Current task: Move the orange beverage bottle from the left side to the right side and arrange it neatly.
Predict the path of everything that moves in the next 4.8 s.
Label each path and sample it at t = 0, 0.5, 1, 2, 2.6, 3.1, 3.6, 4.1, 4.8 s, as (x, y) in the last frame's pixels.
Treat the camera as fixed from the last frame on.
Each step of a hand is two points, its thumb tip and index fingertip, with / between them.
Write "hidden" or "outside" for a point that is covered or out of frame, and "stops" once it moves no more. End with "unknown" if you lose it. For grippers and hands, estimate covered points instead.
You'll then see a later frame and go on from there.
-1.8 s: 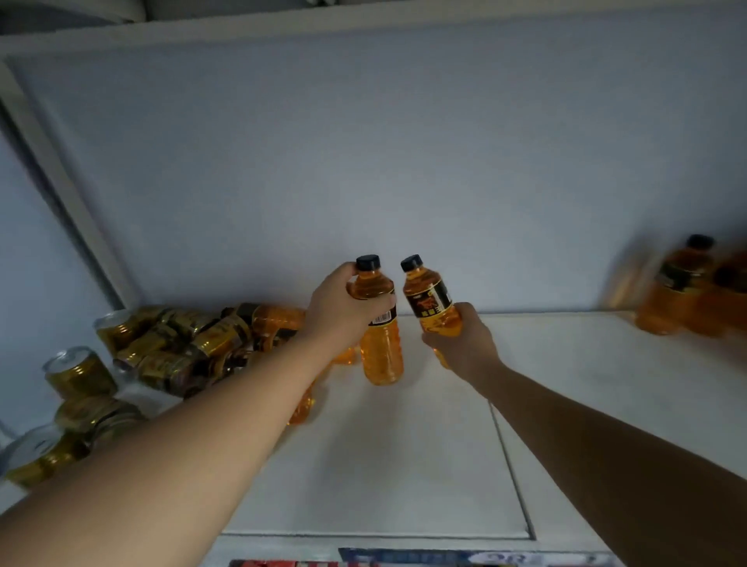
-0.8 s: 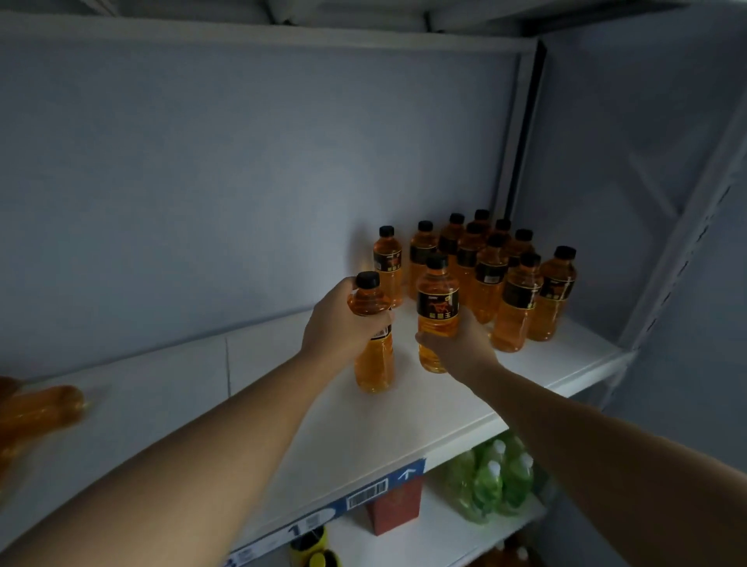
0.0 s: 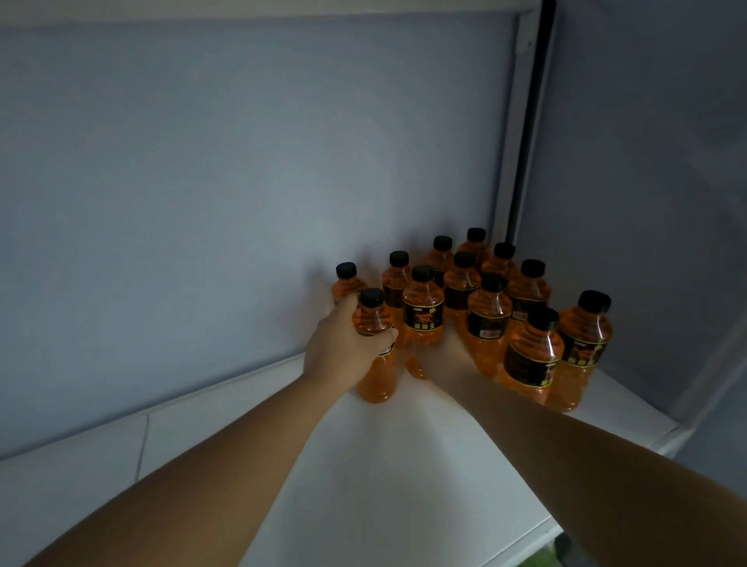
orange beverage bottle: (376, 347) (376, 343) (376, 343) (372, 319) stops
left hand: (399, 330)/(379, 310) (398, 329)/(376, 305) (399, 333)/(375, 305) (237, 545)/(222, 498) outside outside outside outside outside
right hand: (405, 339)/(420, 314) (399, 346)/(419, 313) (403, 350)/(410, 334) (310, 485)/(332, 435) outside outside outside outside outside

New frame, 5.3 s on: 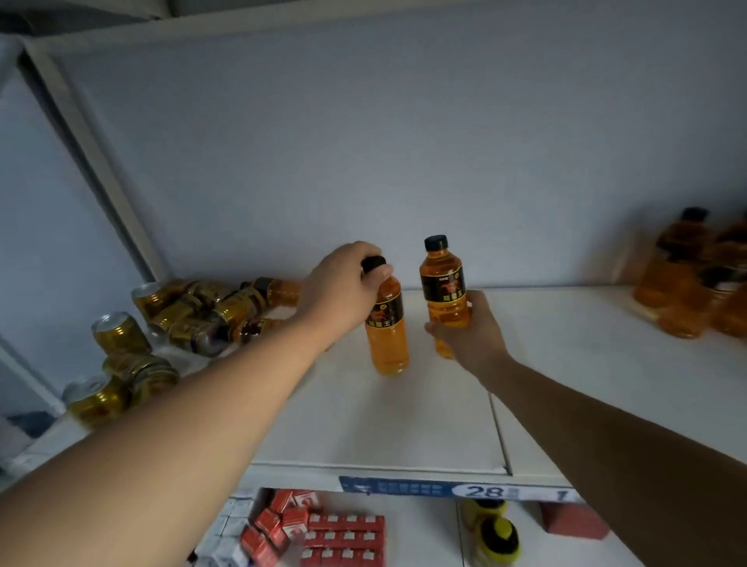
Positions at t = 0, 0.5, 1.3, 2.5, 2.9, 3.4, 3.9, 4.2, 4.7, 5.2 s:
orange beverage bottle: (384, 317) (552, 347) outside (735, 307) (739, 306) (740, 294) stops
orange beverage bottle: (445, 297) (650, 346) outside outside outside outside stops
orange beverage bottle: (263, 331) (263, 331) (263, 331) (263, 331) (263, 331) (263, 331) (263, 331) (263, 331) (263, 331) (282, 338)
left hand: (386, 262)/(379, 251) (584, 285)/(567, 270) outside outside outside (701, 356)/(662, 321) (517, 395)/(488, 364) (354, 394)/(336, 380) (249, 331)/(248, 333) (224, 330)/(240, 318)
right hand: (426, 322)/(450, 298) (616, 375)/(652, 342) outside outside outside outside (602, 385)/(600, 358) (460, 379)/(464, 352) (370, 348)/(376, 328) (320, 305)/(328, 287)

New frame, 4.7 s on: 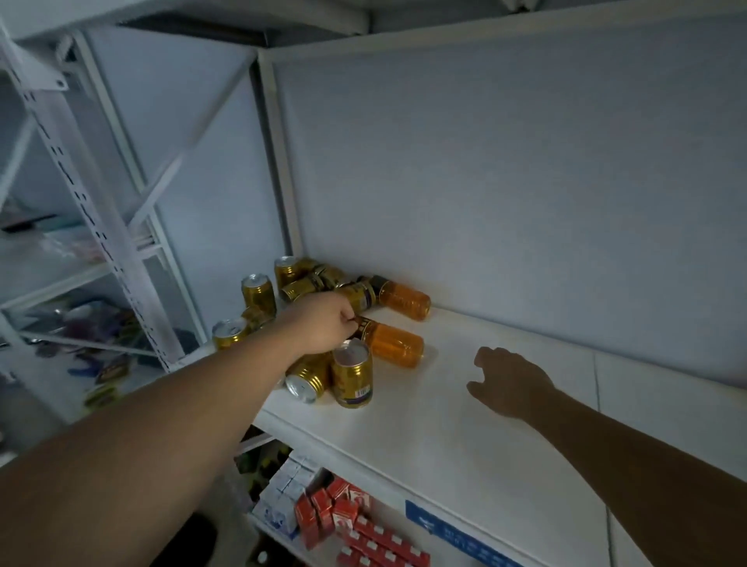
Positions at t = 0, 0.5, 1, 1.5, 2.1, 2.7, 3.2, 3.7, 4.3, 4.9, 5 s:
orange beverage bottle: (383, 340) (381, 339) (385, 345) (403, 314) (463, 325) (614, 456) outside outside outside outside outside
orange beverage bottle: (397, 297) (397, 297) (385, 291) (418, 277) (546, 311) outside outside outside outside outside outside
left hand: (358, 323)/(356, 325) (335, 315)/(350, 308) (338, 327)/(350, 315) (381, 283)/(374, 283) (484, 278)/(470, 282) (712, 400)/(672, 389) outside outside outside outside outside
right hand: (467, 378)/(478, 359) (424, 317)/(437, 302) (392, 312)/(404, 286) (419, 301)/(438, 284) (522, 333)/(544, 321) (720, 513)/outside outside outside outside outside outside

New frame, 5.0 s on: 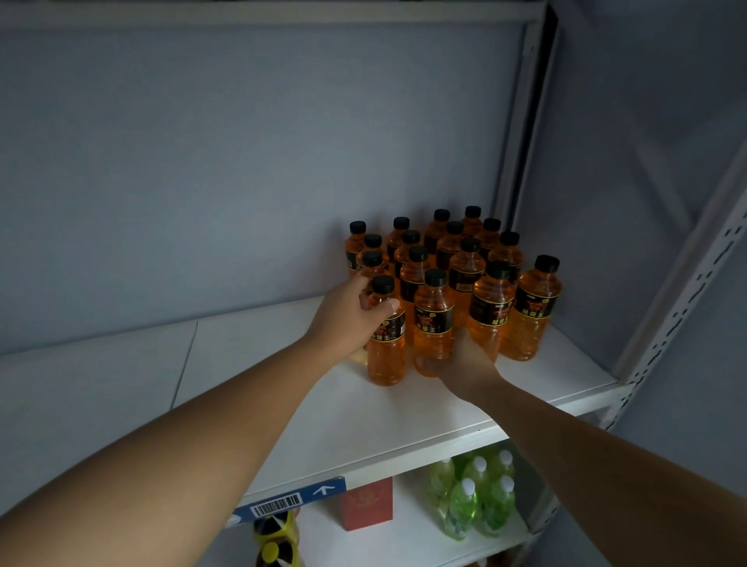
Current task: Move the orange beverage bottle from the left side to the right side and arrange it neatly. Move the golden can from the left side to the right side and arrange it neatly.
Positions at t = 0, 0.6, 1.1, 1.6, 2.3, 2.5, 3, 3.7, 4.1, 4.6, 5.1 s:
golden can: outside outside outside outside outside outside outside outside (160, 338) (229, 306) (238, 302)
golden can: outside outside outside outside outside outside outside outside (207, 322) (274, 291) (280, 290)
left hand: (396, 300)/(390, 293) (337, 389)/(324, 371) (38, 520)/(32, 490) outside outside outside outside outside (185, 344)/(168, 342) (246, 310)/(232, 310) (256, 312)/(243, 290)
right hand: (417, 360)/(436, 326) (399, 401)/(412, 366) (149, 469)/(176, 421) outside outside outside outside outside/(5, 386) (208, 323)/(221, 314) (266, 296)/(284, 294) (272, 297)/(292, 286)

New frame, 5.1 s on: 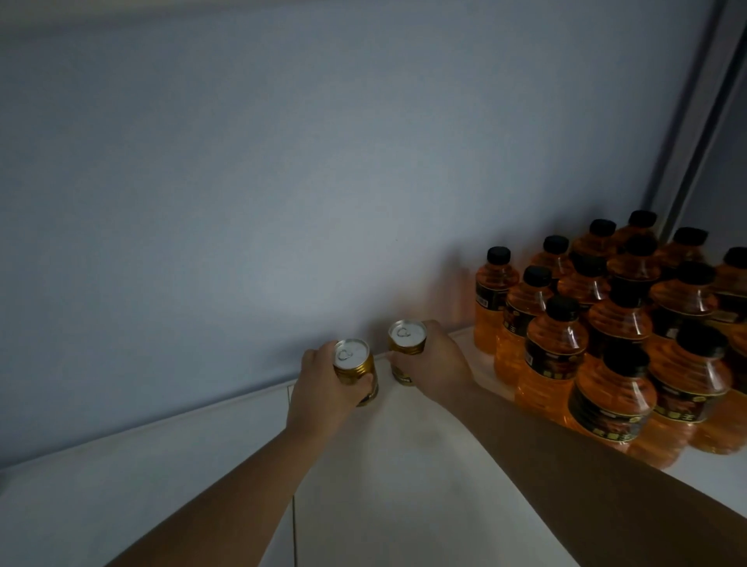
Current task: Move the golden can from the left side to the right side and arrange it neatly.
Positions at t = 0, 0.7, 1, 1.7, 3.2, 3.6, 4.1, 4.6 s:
left hand: (371, 378)/(347, 348) (372, 376)/(348, 346) (372, 375)/(349, 344) (379, 371)/(353, 339) outside outside outside outside
right hand: (388, 356)/(407, 336) (391, 364)/(412, 334) (391, 366)/(412, 334) (396, 366)/(416, 334) outside/(172, 519) outside outside outside

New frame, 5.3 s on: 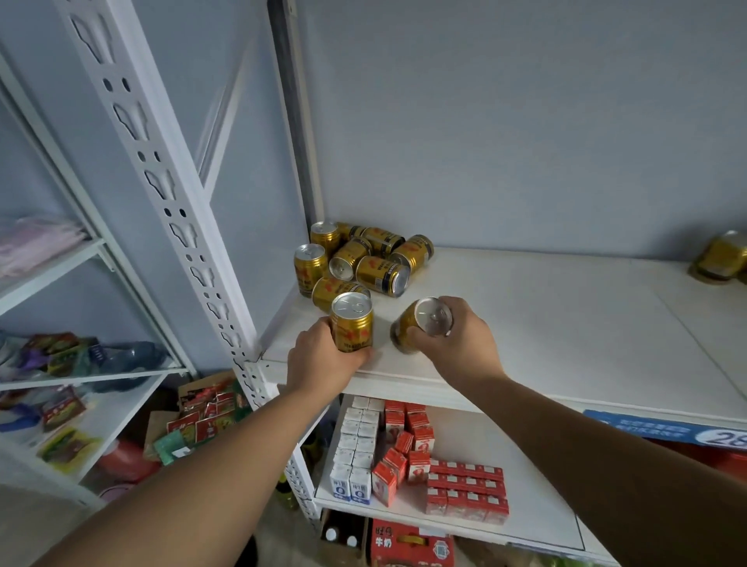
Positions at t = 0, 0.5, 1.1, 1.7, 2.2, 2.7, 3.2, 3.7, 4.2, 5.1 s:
golden can: (353, 323) (486, 322) outside outside (746, 291) (737, 295) (731, 292) (729, 292) (723, 294) (723, 294)
golden can: (421, 324) (581, 343) outside outside outside outside outside outside outside hidden
left hand: (380, 347)/(345, 333) (516, 354)/(480, 329) outside outside outside outside/(743, 288) outside/(742, 287) outside/(741, 285) (736, 317)/(690, 285) (469, 399)/(449, 392)
right hand: (409, 328)/(432, 302) (568, 335)/(593, 315) outside outside outside outside outside outside outside (547, 338)/(533, 311)

